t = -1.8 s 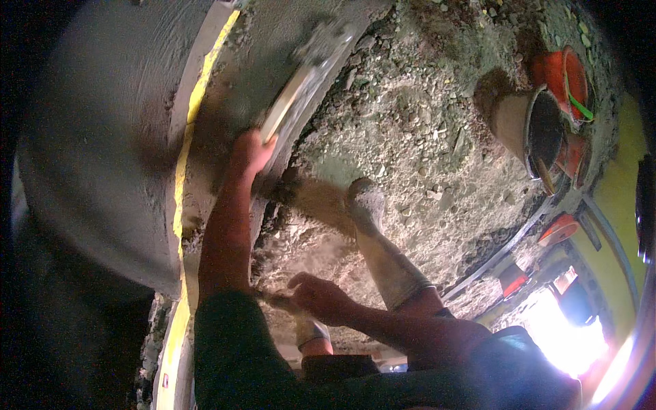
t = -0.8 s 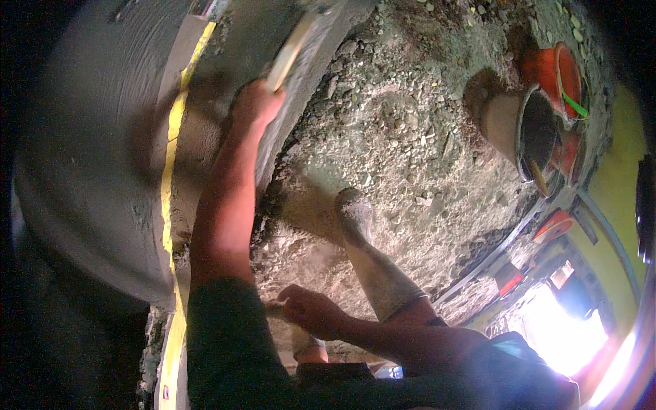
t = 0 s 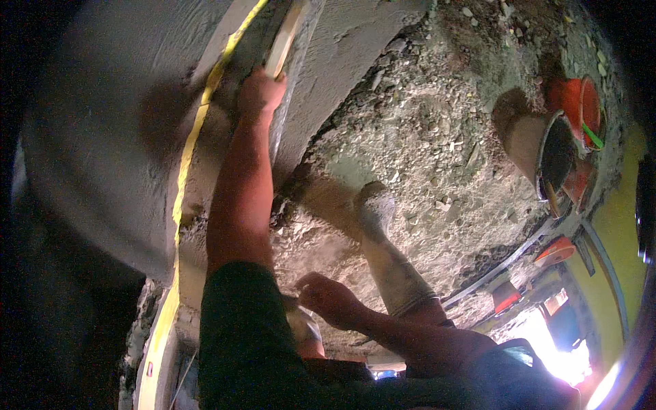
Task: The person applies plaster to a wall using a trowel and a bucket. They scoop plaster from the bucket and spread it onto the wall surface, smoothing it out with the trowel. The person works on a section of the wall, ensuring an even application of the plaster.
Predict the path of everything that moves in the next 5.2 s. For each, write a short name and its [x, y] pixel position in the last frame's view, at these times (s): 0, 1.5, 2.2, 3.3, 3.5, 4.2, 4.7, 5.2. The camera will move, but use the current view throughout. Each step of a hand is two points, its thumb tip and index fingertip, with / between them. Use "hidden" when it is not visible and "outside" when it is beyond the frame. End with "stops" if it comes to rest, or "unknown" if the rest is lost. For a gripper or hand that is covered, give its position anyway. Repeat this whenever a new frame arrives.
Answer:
long plastering float with wooden handle: [277, 67] [300, 158] [329, 114] [280, 84] [310, 32] [299, 50] [301, 62] [289, 87]
left hand: [284, 71]/[264, 70] [293, 177]/[278, 169] [328, 124]/[316, 119] [275, 106]/[261, 101] [309, 44]/[292, 40] [300, 54]/[285, 47] [298, 67]/[283, 60] [284, 100]/[271, 93]
right hand: [302, 305]/[300, 293] [293, 322]/[291, 311] [299, 324]/[297, 323] [288, 310]/[283, 292] [294, 308]/[286, 289] [290, 297]/[286, 278] [291, 305]/[278, 284] [288, 314]/[278, 294]

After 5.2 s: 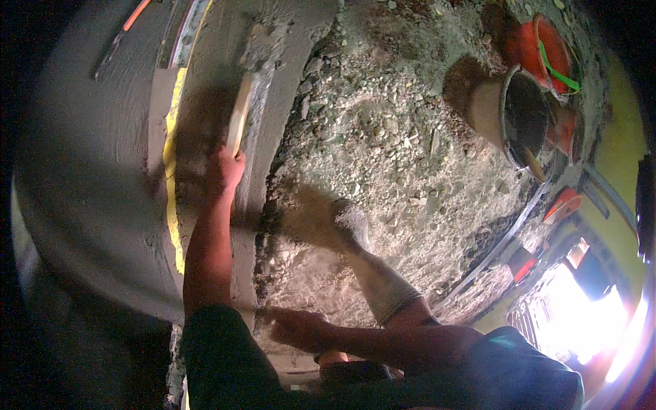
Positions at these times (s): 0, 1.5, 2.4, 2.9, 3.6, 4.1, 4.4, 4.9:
long plastering float with wooden handle: [240, 133] [221, 128] [227, 261] [223, 260] [217, 281] [251, 288] [250, 279] [234, 281]
left hand: [239, 147]/[227, 143] [229, 135]/[217, 136] [234, 268]/[227, 269] [229, 265]/[219, 260] [267, 312]/[258, 303] [304, 301]/[294, 290] [306, 304]/[300, 292] [289, 325]/[281, 312]
right hand: [276, 336]/[266, 321] [283, 337]/[279, 327] [300, 349]/[297, 339] [309, 341]/[306, 333] [276, 319]/[273, 301] [260, 292]/[251, 279] [255, 281]/[247, 269] [240, 281]/[231, 271]

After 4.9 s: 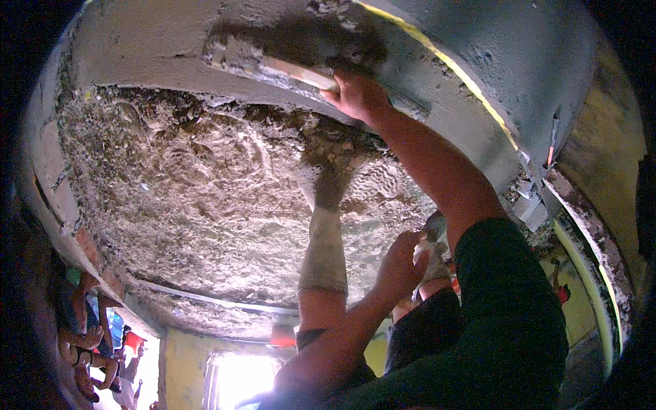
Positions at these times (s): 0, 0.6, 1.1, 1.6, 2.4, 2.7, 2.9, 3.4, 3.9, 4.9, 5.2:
long plastering float with wooden handle: [316, 80] [335, 75] [350, 69] [367, 61] [394, 60] [419, 76] [406, 64] [443, 125] [356, 93] [448, 137] [472, 179]
left hand: [424, 252]/[422, 234] [433, 254]/[428, 239] [435, 251]/[431, 237] [435, 253]/[430, 238] [442, 259]/[438, 246] [440, 249]/[435, 238] [442, 256]/[439, 243] [441, 253]/[436, 241] [431, 249]/[428, 236] [419, 253]/[417, 241] [407, 251]/[403, 241]
right hand: [327, 97]/[343, 85] [346, 89]/[359, 77] [362, 86]/[375, 74] [378, 79]/[388, 66] [406, 77]/[411, 61] [424, 89]/[434, 73] [414, 81]/[424, 68] [455, 148]/[459, 134] [366, 112]/[376, 89] [450, 151]/[455, 140] [472, 190]/[472, 181]

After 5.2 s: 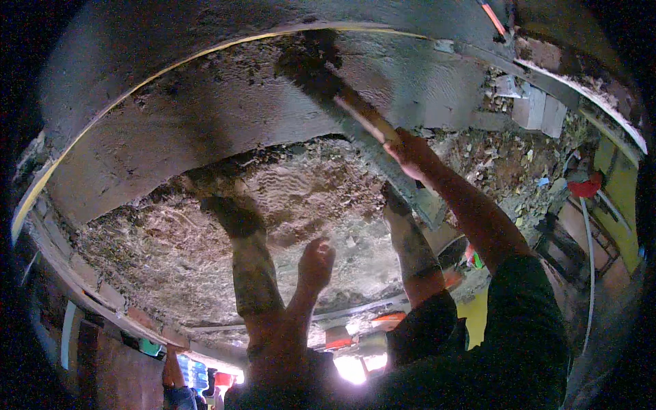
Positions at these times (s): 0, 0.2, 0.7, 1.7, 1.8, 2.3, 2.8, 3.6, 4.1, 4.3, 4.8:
long plastering float with wooden handle: [371, 128] [332, 146] [373, 100] [334, 167] [331, 173] [318, 143] [282, 64] [360, 47] [397, 50] [400, 50] [386, 67]
left hand: [331, 251]/[326, 240] [333, 250]/[328, 240] [333, 247]/[329, 239] [319, 247]/[311, 233] [316, 240]/[307, 223] [302, 168]/[288, 145] [266, 79]/[256, 61] [366, 56]/[356, 38] [395, 60]/[391, 39] [394, 60]/[392, 39] [391, 79]/[380, 61]
right hand: [375, 144]/[378, 128] [339, 157]/[344, 139] [374, 115]/[381, 104] [324, 199]/[335, 187] [315, 204]/[323, 195] [297, 179]/[295, 173] [341, 291]/[335, 279] [373, 278]/[358, 273] [387, 271]/[370, 265] [387, 266]/[373, 260] [383, 273]/[368, 274]

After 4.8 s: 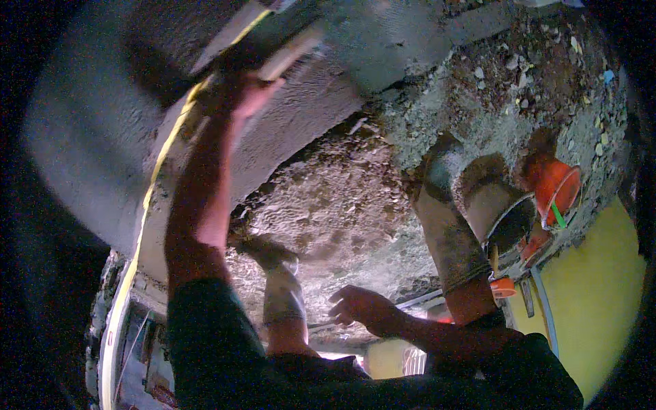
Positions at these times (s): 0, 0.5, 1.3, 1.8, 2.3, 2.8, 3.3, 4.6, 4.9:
long plastering float with wooden handle: [272, 72] [228, 122] [299, 90] [216, 134] [185, 167] [199, 143] [273, 52] [336, 45] [299, 149]
left hand: [282, 81]/[265, 70] [233, 131]/[215, 122] [309, 96]/[295, 91] [221, 146]/[209, 141] [184, 178]/[169, 169] [203, 152]/[188, 147] [283, 66]/[261, 64] [344, 63]/[318, 55] [299, 162]/[280, 155]
right hand: [341, 309]/[333, 307] [334, 309]/[332, 298] [328, 304]/[327, 296] [322, 295]/[325, 286] [325, 300]/[326, 290] [326, 298]/[325, 290] [334, 303]/[332, 295] [343, 308]/[337, 301] [341, 310]/[334, 302]

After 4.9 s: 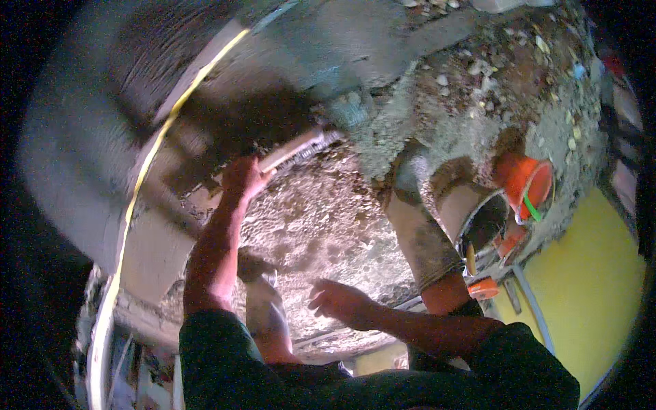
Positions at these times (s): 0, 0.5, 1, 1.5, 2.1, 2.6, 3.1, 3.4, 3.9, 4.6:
long plastering float with wooden handle: [275, 161] [350, 182] [329, 151] [276, 161] [245, 160] [212, 102] [175, 150] [155, 190] [145, 206] [139, 224]
left hand: [275, 173]/[257, 167] [346, 224]/[335, 206] [322, 304]/[310, 287] [330, 334]/[325, 311] [327, 333]/[322, 309] [317, 338]/[313, 312] [271, 345]/[265, 321] [247, 343]/[241, 320] [224, 344]/[220, 322] [207, 334]/[201, 316]
right hand: [319, 310]/[313, 302] [339, 217]/[346, 204] [324, 150]/[334, 141] [275, 171]/[283, 163] [264, 168]/[258, 147] [230, 94]/[209, 81] [185, 150]/[168, 139] [162, 183]/[149, 177] [150, 205]/[142, 198] [142, 221]/[137, 215]

